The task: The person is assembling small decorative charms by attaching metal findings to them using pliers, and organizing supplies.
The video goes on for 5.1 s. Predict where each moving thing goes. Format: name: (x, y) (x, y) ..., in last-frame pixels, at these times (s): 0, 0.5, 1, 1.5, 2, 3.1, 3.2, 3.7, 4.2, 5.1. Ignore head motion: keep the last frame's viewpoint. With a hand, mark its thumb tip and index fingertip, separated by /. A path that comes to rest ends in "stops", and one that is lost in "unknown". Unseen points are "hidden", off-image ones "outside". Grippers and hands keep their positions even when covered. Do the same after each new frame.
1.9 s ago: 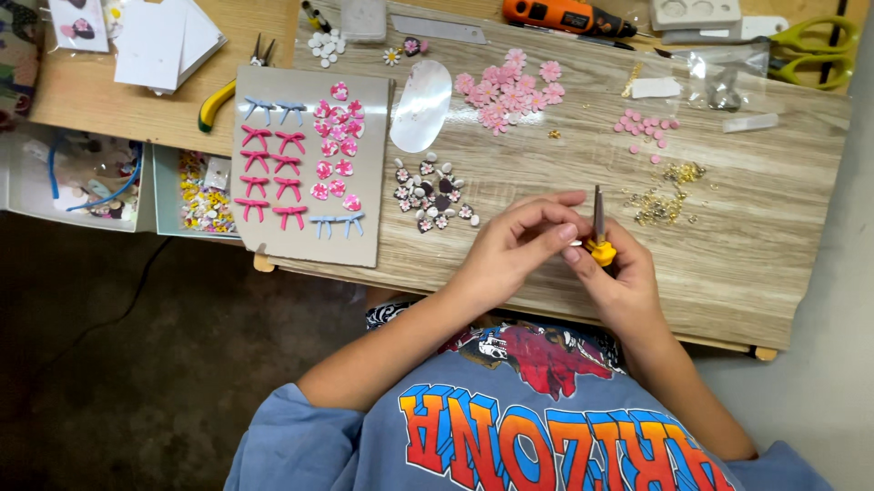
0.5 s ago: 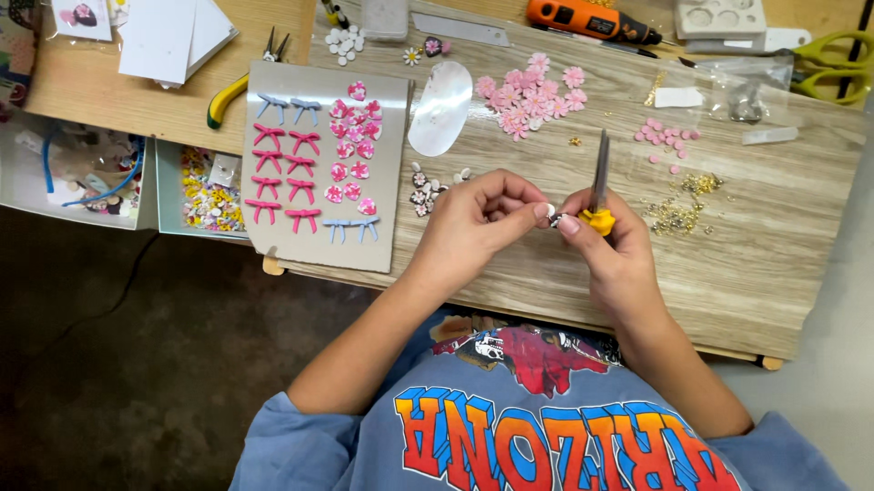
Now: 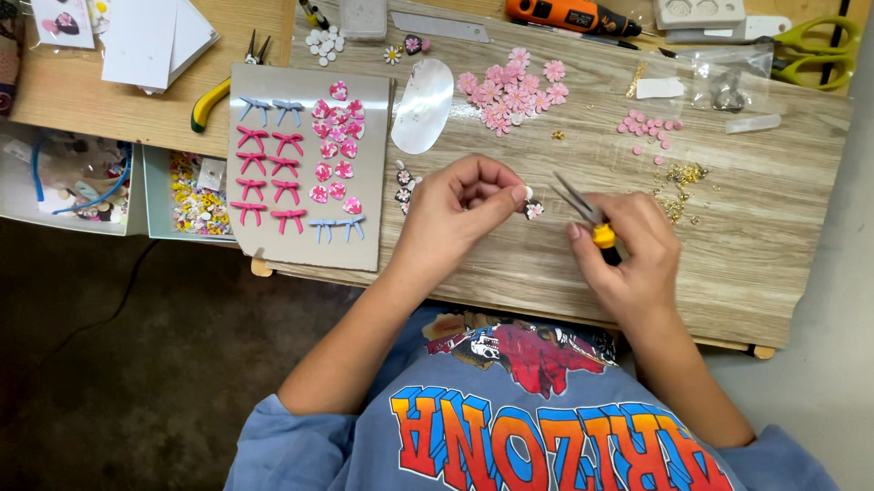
yellow-handled needle-nose pliers: (601, 232) (594, 244) (607, 249) (599, 240) (600, 242) (578, 231) (577, 233) (555, 238) (570, 232) (561, 230)
dark flower charm with white stud: (531, 205) (526, 201) (508, 188) (503, 195) stops
dark flower charm with white stud: hidden hidden hidden hidden hidden (532, 211) (532, 211) (488, 223) hidden hidden
left hand: (523, 192)/(522, 186) (518, 192)/(518, 186) (499, 184)/(497, 176) (455, 186)/(454, 180) (496, 217)/(493, 210) (523, 200)/(538, 190) (522, 200)/(537, 189) (489, 214)/(496, 206) (443, 191)/(447, 182) (424, 213)/(426, 209)
right hand: (566, 227)/(575, 202) (568, 241)/(570, 219) (573, 251)/(570, 236) (573, 237)/(577, 220) (568, 238)/(572, 221) (527, 224)/(545, 216) (530, 223)/(546, 218) (521, 237)/(528, 231) (537, 229)/(539, 220) (530, 227)/(531, 212)

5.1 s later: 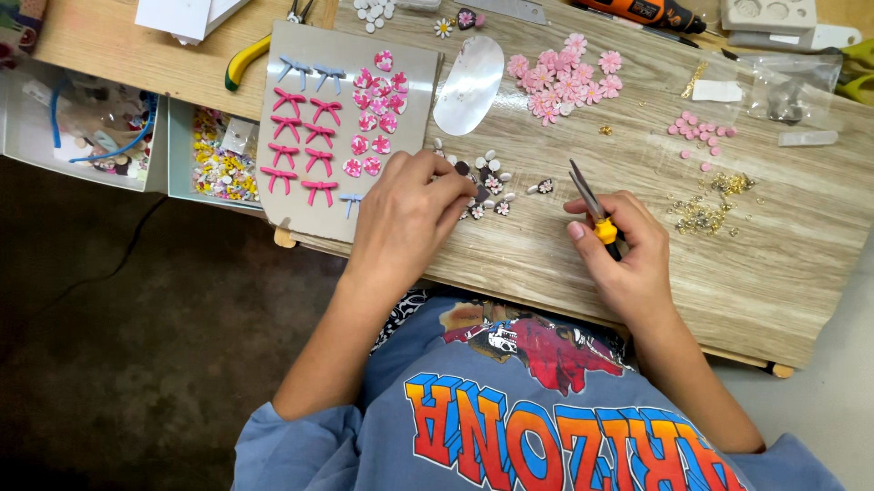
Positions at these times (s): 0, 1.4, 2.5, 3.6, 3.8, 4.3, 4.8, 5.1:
yellow-handled needle-nose pliers: (604, 228) (607, 230) (606, 227) (610, 230) (614, 229) (625, 230) (630, 232) (632, 233)
dark flower charm with white stud: (544, 187) (544, 187) (544, 187) (544, 187) (544, 187) (523, 176) (501, 165) (500, 166)
pile of dark flower charms: (478, 184) (478, 184) (478, 184) (478, 184) (478, 184) (453, 178) (460, 178) (464, 178)
left hand: (463, 196)/(467, 192) (486, 193)/(488, 189) (435, 160)/(435, 152) (455, 160)/(462, 152) (476, 158)/(486, 147) (532, 204)/(548, 165) (489, 176)/(506, 145) (441, 189)/(436, 156)
right hand: (571, 221)/(573, 206) (572, 225)/(573, 209) (573, 222)/(574, 206) (576, 227)/(577, 209) (580, 224)/(581, 207) (590, 225)/(592, 207) (594, 226)/(596, 209) (598, 227)/(599, 209)

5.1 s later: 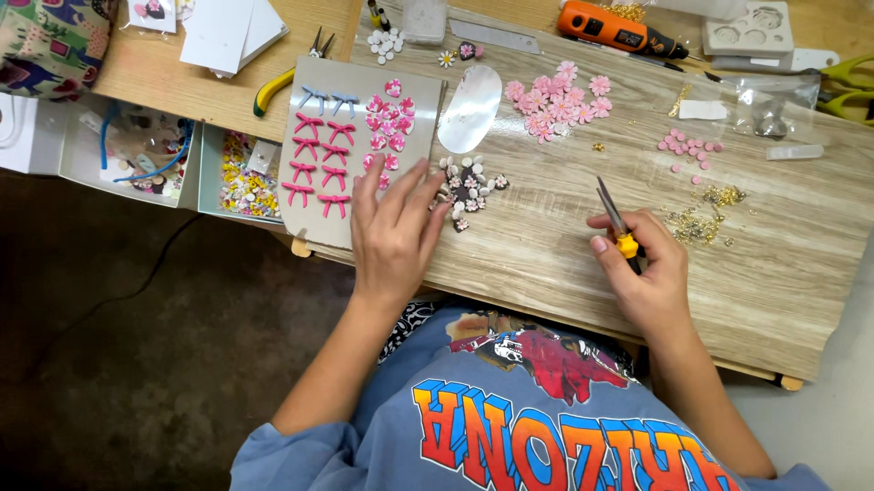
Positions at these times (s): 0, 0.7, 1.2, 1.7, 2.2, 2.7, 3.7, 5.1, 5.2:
left hand: (444, 203)/(440, 173) (462, 199)/(472, 192) (477, 196)/(478, 187) (483, 203)/(491, 195) (493, 208)/(495, 195) (487, 200)/(487, 189) (489, 201)/(488, 191) (456, 215)/(454, 211) (454, 212)/(451, 208)

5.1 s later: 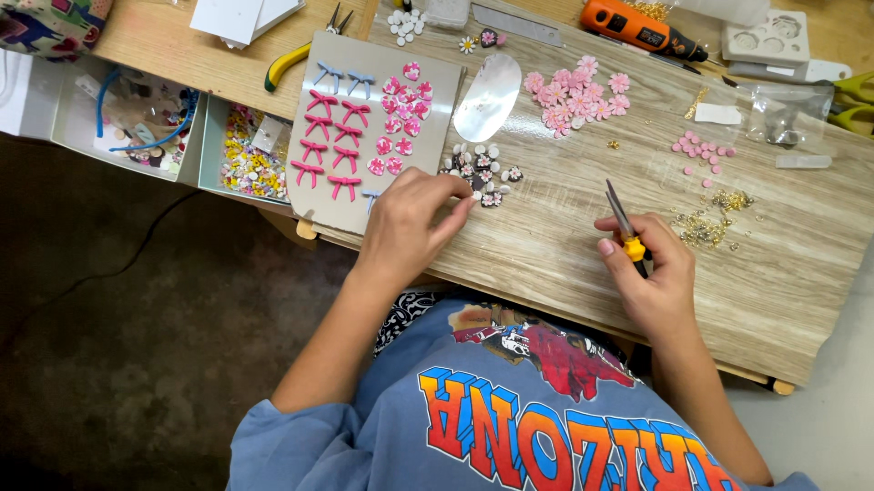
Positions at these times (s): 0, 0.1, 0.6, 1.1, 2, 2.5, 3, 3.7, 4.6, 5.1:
left hand: (470, 203)/(467, 198) (468, 200)/(466, 195) (489, 193)/(492, 199) (494, 192)/(500, 178) (475, 178)/(489, 165) (481, 185)/(497, 173) (482, 184)/(499, 169) (454, 152)/(492, 166) (469, 184)/(485, 170) (462, 184)/(469, 174)

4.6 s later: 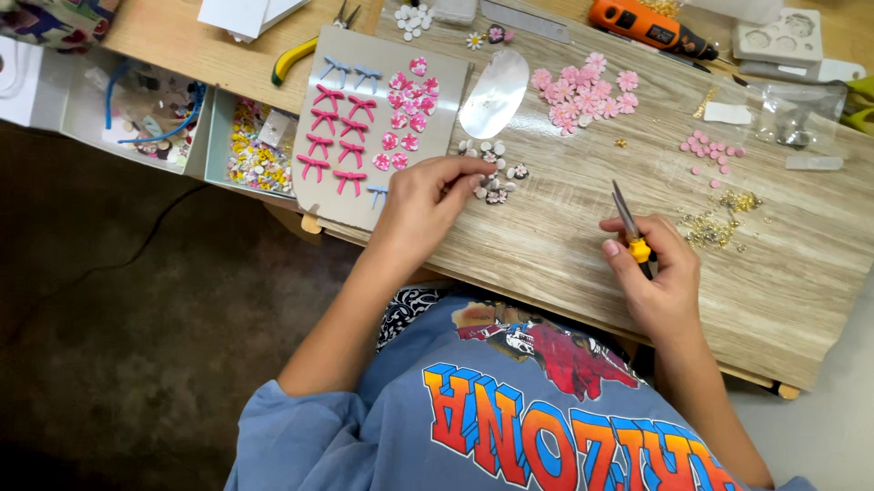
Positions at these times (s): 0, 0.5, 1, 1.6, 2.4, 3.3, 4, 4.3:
yellow-handled needle-nose pliers: (638, 247) (637, 244) (641, 246) (643, 249) (656, 251) (750, 277) (702, 284) (708, 281)
left hand: (476, 181)/(493, 167) (469, 181)/(477, 171) (481, 184)/(482, 178) (449, 166)/(453, 155) (498, 179)/(494, 176) (591, 227)/(586, 222) (620, 231)/(627, 224) (617, 239)/(627, 236)
right hand: (606, 241)/(607, 224) (604, 237)/(604, 219) (609, 239)/(611, 222) (613, 241)/(614, 224) (622, 243)/(624, 226) (714, 267)/(733, 248) (668, 283)/(692, 279) (671, 297)/(692, 278)

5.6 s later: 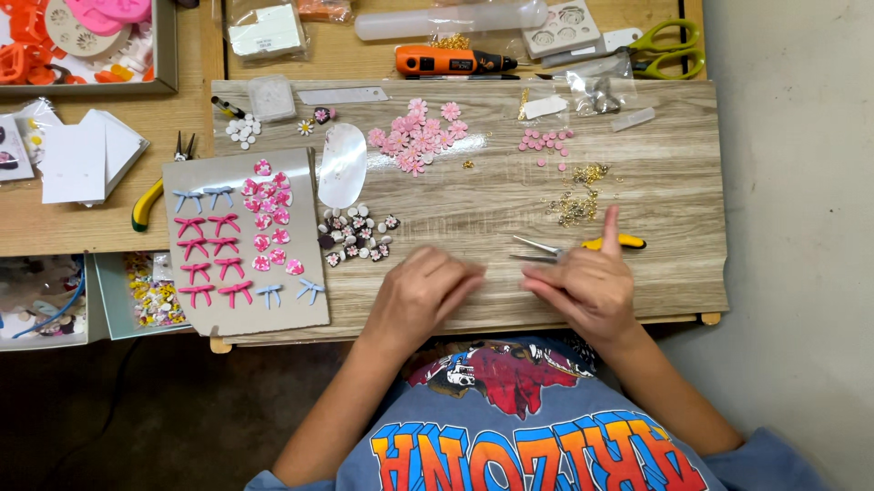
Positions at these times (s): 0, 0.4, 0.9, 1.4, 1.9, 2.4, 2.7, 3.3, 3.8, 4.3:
left hand: (483, 280)/(476, 278) (482, 275)/(477, 271) (483, 274)/(463, 281) (480, 273)/(472, 271) (470, 268)/(485, 262) (480, 264)/(484, 256) (481, 272)/(476, 268) (479, 271)/(469, 271) (485, 272)/(480, 270) (474, 268)/(475, 266)
right hand: (529, 279)/(528, 277) (523, 270)/(516, 257) (513, 284)/(524, 285) (517, 282)/(517, 280) (513, 273)/(509, 266) (515, 273)/(513, 264) (518, 269)/(517, 261) (514, 275)/(518, 271) (517, 275)/(519, 271) (527, 264)/(521, 260)

